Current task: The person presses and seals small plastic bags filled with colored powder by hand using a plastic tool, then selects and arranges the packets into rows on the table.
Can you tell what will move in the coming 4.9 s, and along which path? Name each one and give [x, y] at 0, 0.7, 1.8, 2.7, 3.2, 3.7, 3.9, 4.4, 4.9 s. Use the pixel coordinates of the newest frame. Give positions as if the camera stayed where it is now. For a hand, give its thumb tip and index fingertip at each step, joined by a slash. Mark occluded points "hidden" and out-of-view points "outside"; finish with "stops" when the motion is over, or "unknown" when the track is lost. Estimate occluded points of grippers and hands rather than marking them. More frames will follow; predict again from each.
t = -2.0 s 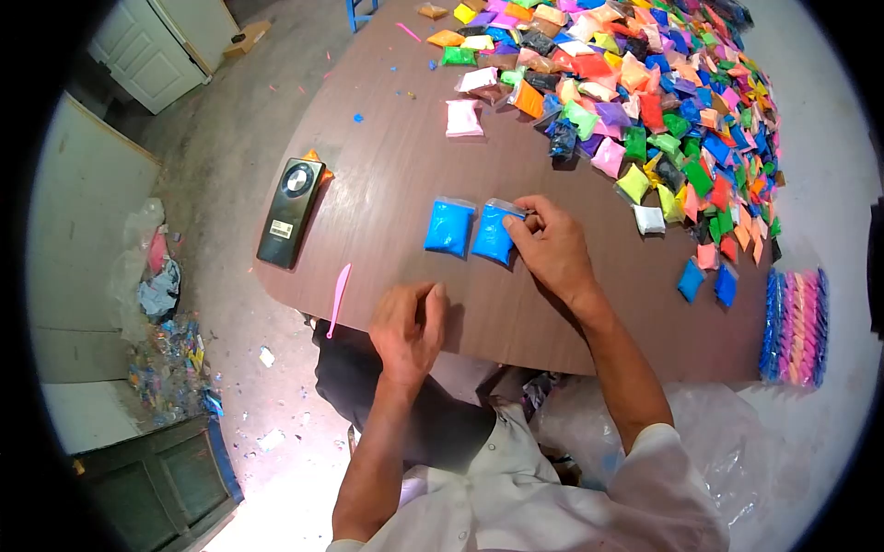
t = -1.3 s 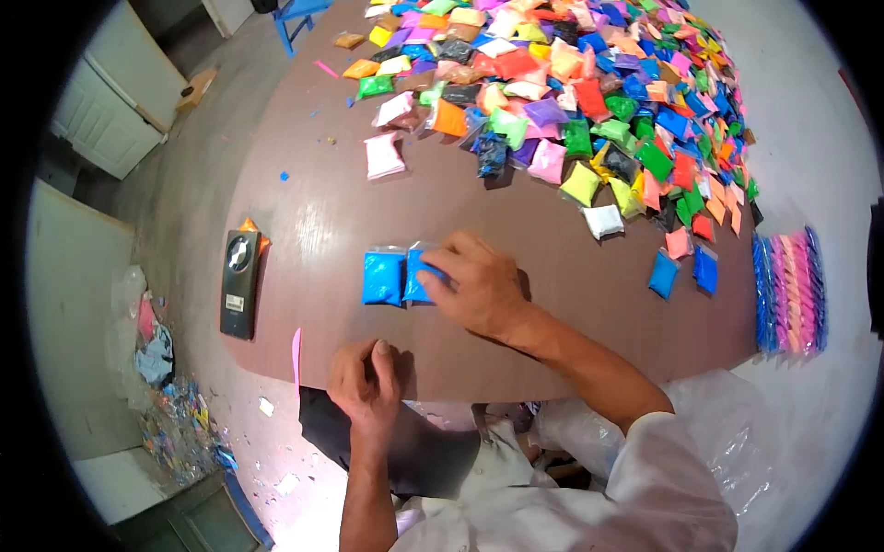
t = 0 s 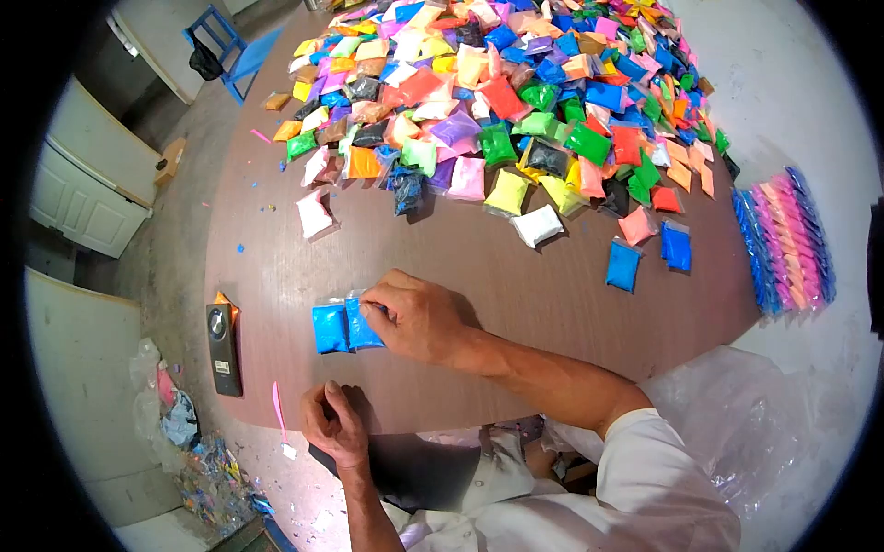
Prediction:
left hand: [328, 384]/[331, 389] [331, 385]/[332, 391] [335, 352]/[329, 335] [340, 397]/[325, 386] [346, 412]/[331, 401] [347, 402]/[337, 395] [345, 401]/[336, 396] [350, 400]/[344, 393] [352, 394]/[346, 390]
right hand: [367, 309]/[368, 301] [370, 300]/[368, 295] [371, 306]/[370, 300] [405, 286]/[409, 282] [471, 398]/[469, 385] [472, 402]/[469, 391] [473, 400]/[470, 390] [471, 400]/[467, 388] [468, 405]/[467, 397]

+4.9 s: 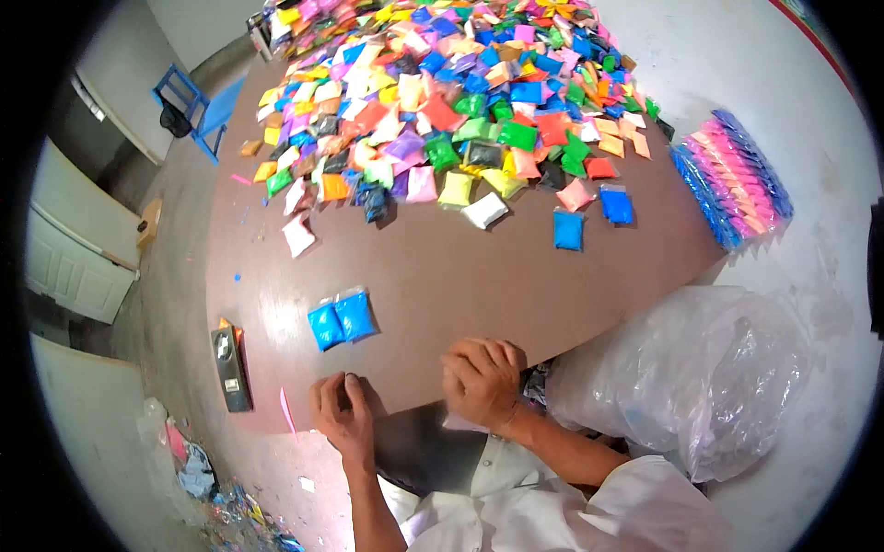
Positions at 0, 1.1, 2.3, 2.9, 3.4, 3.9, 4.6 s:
blue powder packet: [526, 92] [541, 89] [438, 434] [447, 444] [437, 439] [435, 431] [441, 424]
left hand: [351, 380]/[345, 377] [346, 375]/[342, 373] [432, 440]/[437, 429] [426, 429]/[436, 433] [432, 435]/[443, 433] [438, 437]/[447, 438] [443, 437]/[447, 439]
right hand: [453, 370]/[449, 361] [549, 87]/[556, 93] [447, 420]/[442, 421] [439, 427]/[438, 421] [437, 426]/[435, 422] [438, 426]/[434, 419] [444, 420]/[437, 415]

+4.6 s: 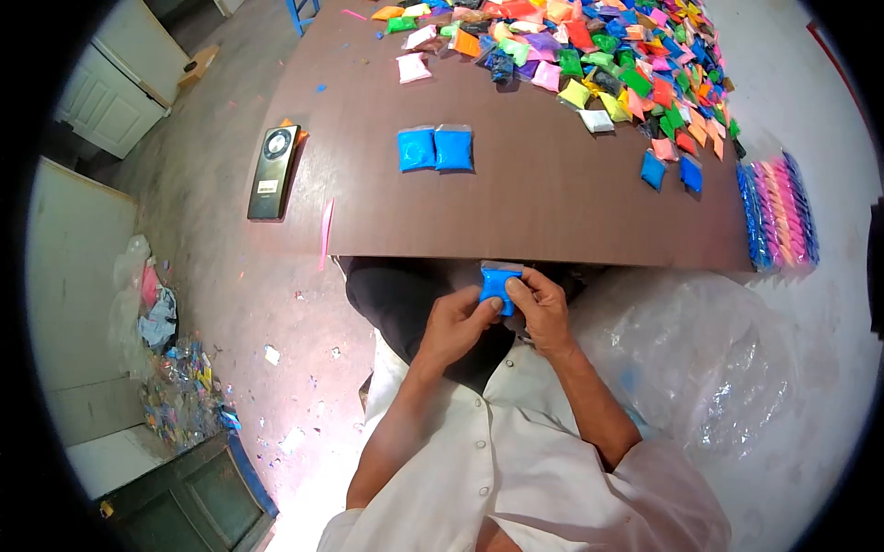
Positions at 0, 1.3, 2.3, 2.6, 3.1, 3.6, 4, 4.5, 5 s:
blue powder packet: [499, 288] [484, 146] [485, 147] [487, 144] [516, 144] [486, 143] [484, 143] [503, 163] [472, 291]
left hand: [497, 303]/[495, 309] [497, 282]/[497, 282] [495, 288]/[495, 285] [495, 283]/[494, 280] [497, 283]/[497, 279] [496, 282]/[495, 279] [499, 280]/[498, 278] [491, 264]/[495, 261] [474, 273]/[480, 278]
right hand: [509, 282]/[499, 277] [503, 149]/[499, 128] [518, 150]/[523, 123] [494, 165]/[492, 140] [528, 154]/[532, 143] [504, 155]/[508, 133] [492, 165]/[492, 141] [512, 190]/[515, 164] [493, 288]/[496, 265]

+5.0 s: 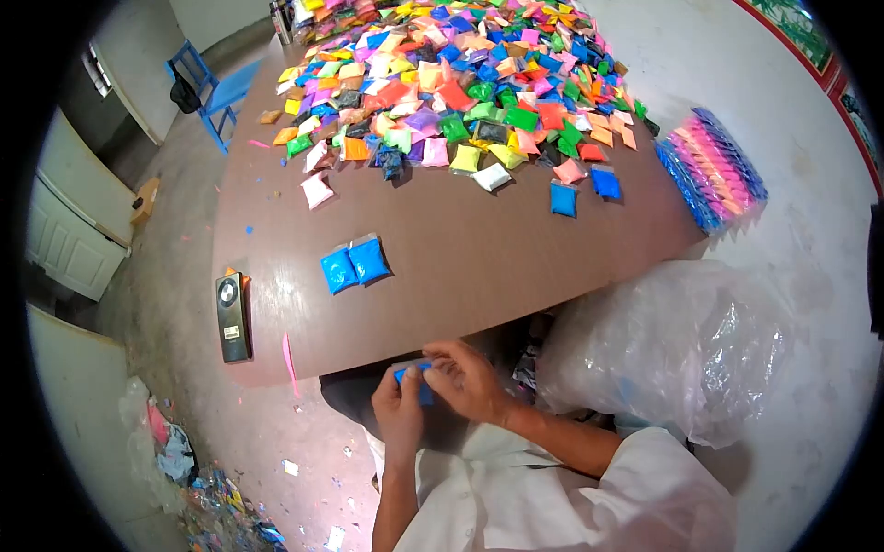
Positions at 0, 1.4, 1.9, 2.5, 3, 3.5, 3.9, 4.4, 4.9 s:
blue powder packet: [416, 382] [436, 382] [426, 380] [423, 377] [422, 383] [425, 388] [429, 393] [428, 387] [430, 378]
left hand: [412, 368]/[421, 368] [431, 375]/[433, 383] [429, 386]/[437, 390] [430, 391]/[436, 394] [412, 386]/[419, 384] [411, 382]/[416, 376] [417, 380]/[421, 381] [431, 386]/[433, 382] [433, 384]/[434, 390]
right hand: [433, 375]/[429, 353] [440, 364]/[438, 366] [430, 361]/[428, 363] [426, 368]/[416, 360] [423, 373]/[415, 368] [428, 375]/[427, 372] [432, 380]/[431, 376] [433, 376]/[429, 372] [435, 373]/[430, 364]

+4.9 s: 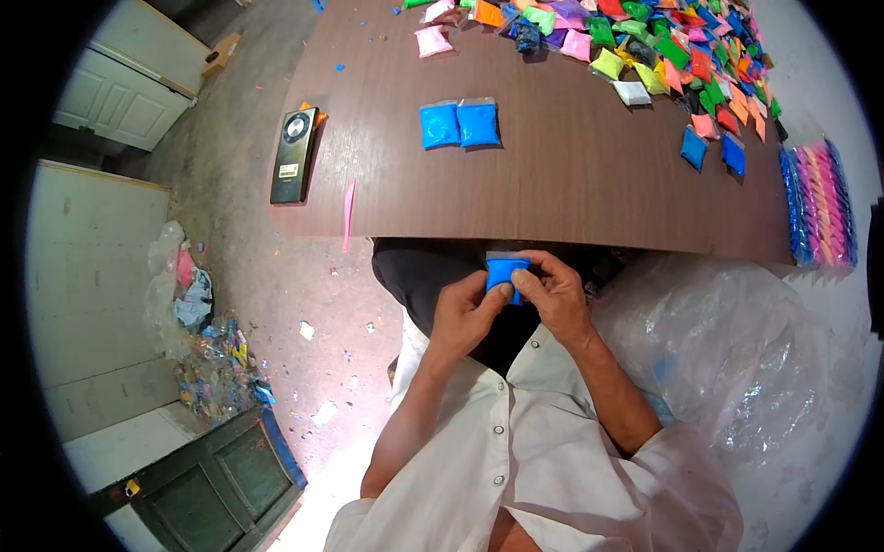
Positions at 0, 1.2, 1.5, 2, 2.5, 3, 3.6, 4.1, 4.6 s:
blue powder packet: [507, 277] [508, 280] [504, 286] [504, 291] [508, 294] [506, 316] [530, 211] [539, 181] [538, 178]
left hand: [508, 285]/[504, 293] [498, 287]/[500, 286] [495, 277]/[496, 274] [495, 275]/[497, 277] [495, 280]/[496, 278] [506, 301]/[506, 295] [539, 197]/[532, 203] [547, 176]/[541, 174] [542, 180]/[539, 173]
right hand: [516, 273]/[512, 261] [515, 274]/[509, 264] [513, 273]/[507, 268] [512, 276]/[510, 273] [520, 281]/[518, 276] [517, 296]/[514, 291] [541, 185]/[539, 184] [551, 165]/[547, 163] [548, 164]/[547, 161]

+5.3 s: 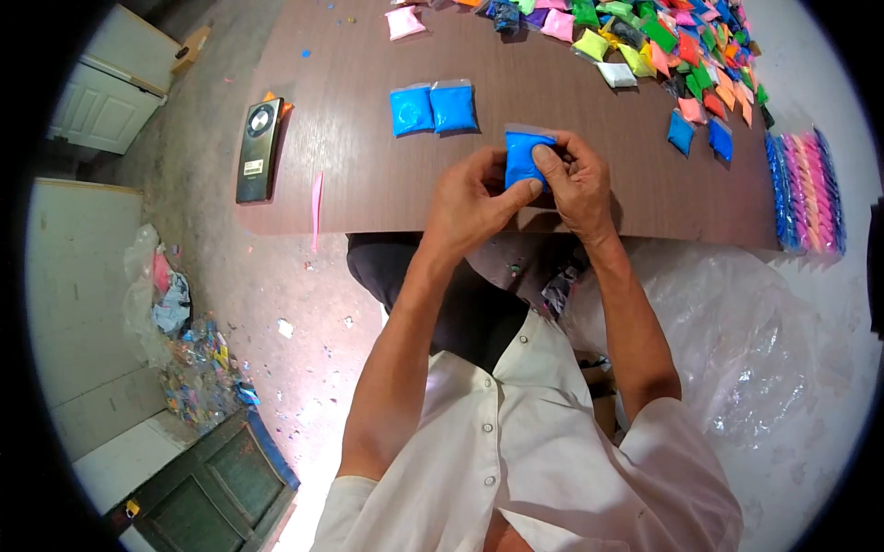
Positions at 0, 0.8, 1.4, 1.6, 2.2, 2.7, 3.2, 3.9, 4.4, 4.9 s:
blue powder packet: [526, 159] [524, 164] [520, 176] [519, 176] [517, 185] [511, 181] [511, 168] [520, 160] [515, 153] [523, 151]
left hand: [533, 178]/[523, 161] [521, 171]/[517, 161] [514, 164]/[513, 164] [515, 164]/[512, 162] [508, 162]/[504, 157] [506, 161]/[504, 157] [507, 162]/[507, 167] [518, 171]/[512, 166] stops
right hand: [536, 149]/[534, 141] [534, 158]/[531, 152] [530, 164]/[528, 158] [532, 165]/[528, 159] [533, 164]/[530, 159] [519, 172]/[517, 162] [523, 166]/[520, 149] [532, 160]/[528, 144] stops

